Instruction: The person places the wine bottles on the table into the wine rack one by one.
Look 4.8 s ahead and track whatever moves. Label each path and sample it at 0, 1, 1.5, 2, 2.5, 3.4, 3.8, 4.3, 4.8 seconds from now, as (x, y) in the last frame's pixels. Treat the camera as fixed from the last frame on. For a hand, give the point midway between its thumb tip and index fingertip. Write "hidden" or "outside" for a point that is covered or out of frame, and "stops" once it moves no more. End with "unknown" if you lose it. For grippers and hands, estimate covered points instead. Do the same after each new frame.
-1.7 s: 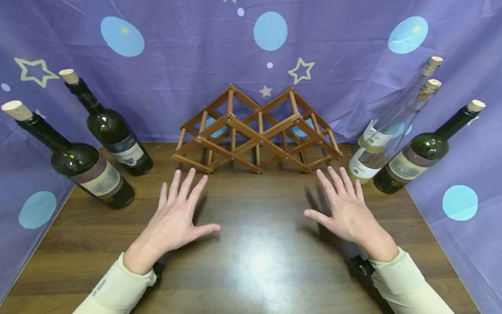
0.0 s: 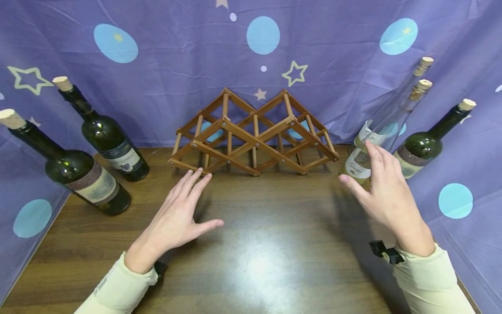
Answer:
clear glass wine bottle with white and gold label: (377, 142) (377, 142) (377, 142) (375, 148) (374, 150) (354, 157) (341, 160) (322, 164) (299, 173)
left hand: (211, 198) (213, 200) (213, 202) (213, 202) (213, 201) (218, 197) (223, 195) (231, 193) (240, 192)
right hand: (348, 159) (386, 125) (389, 118) (389, 121) (386, 124) (368, 131) (354, 136) (340, 141) (319, 151)

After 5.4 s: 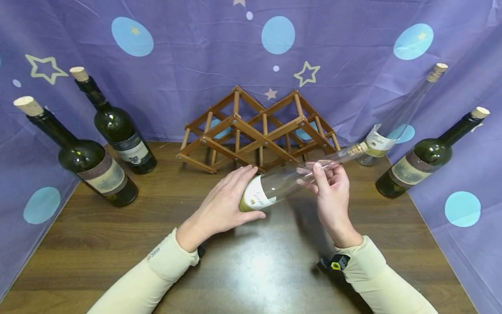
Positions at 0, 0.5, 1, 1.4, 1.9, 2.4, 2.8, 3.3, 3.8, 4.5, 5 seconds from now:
clear glass wine bottle with white and gold label: (292, 181) (285, 184) (283, 187) (280, 188) (273, 186) (265, 187) (264, 193) (263, 201) (264, 207) (266, 210) (274, 209)
left hand: (255, 192) (255, 193) (254, 195) (251, 194) (243, 192) (237, 192) (235, 196) (236, 201) (237, 206) stops
right hand: (311, 163) (302, 169) (301, 173) (299, 176) (297, 184) (296, 190) (290, 191) (283, 197) (282, 204) (285, 211) (291, 211)

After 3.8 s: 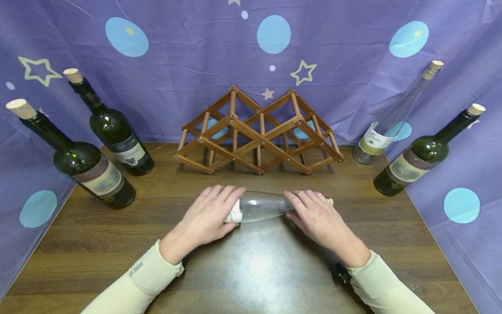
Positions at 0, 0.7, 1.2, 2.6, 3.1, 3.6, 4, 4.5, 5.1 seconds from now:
clear glass wine bottle with white and gold label: (262, 207) (265, 210) (272, 208) (312, 199) (329, 198) (339, 197) (346, 195) stops
left hand: (235, 206) (238, 209) (237, 207) (215, 199) (212, 201) (208, 202) stops
right hand: (280, 204) (283, 211) (289, 211) (330, 209) (346, 212) (357, 215) (363, 216) stops

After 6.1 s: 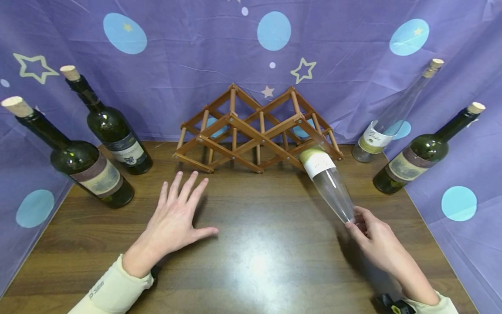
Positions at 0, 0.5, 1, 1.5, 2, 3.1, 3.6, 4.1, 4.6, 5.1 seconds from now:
clear glass wine bottle with white and gold label: (332, 187) (323, 181) (319, 174) (317, 168) (316, 164) (313, 160) stops
right hand: (343, 216) (330, 208) (324, 196) (320, 189) (318, 183) (316, 177) (317, 176) (330, 170) (364, 159) (403, 149)

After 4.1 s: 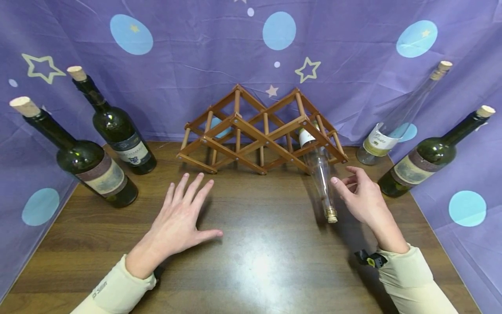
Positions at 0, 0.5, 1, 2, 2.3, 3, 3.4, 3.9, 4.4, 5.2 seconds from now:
dark green wine bottle with brown and cream label: (429, 157) (429, 157) (429, 157) (429, 158) (429, 158) (428, 156) (431, 150) (430, 144) (408, 142) (334, 151)
right hand: (335, 172) (370, 161) (410, 152) (424, 156) (422, 158) (420, 156) (420, 152) (417, 146) (390, 145) (321, 154)

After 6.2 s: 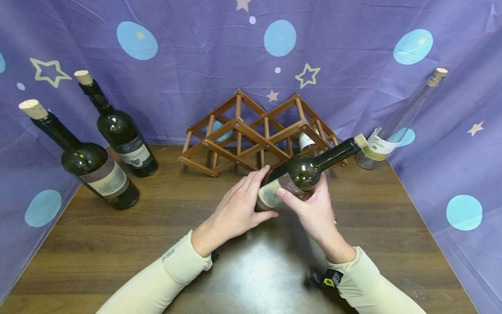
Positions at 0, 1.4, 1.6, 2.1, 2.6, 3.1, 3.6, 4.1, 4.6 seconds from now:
dark green wine bottle with brown and cream label: (296, 175) (272, 182) (270, 189) (271, 207) (273, 216) (280, 215) (295, 209) (311, 203) (327, 196)
left hand: (268, 191) (243, 194) (240, 198) (238, 212) (241, 219) (243, 217) (230, 207) (207, 183) (189, 163)
right hand: (283, 176) (298, 198) (298, 196) (289, 202) (291, 211) (300, 212) (315, 210) (333, 210) (346, 210)

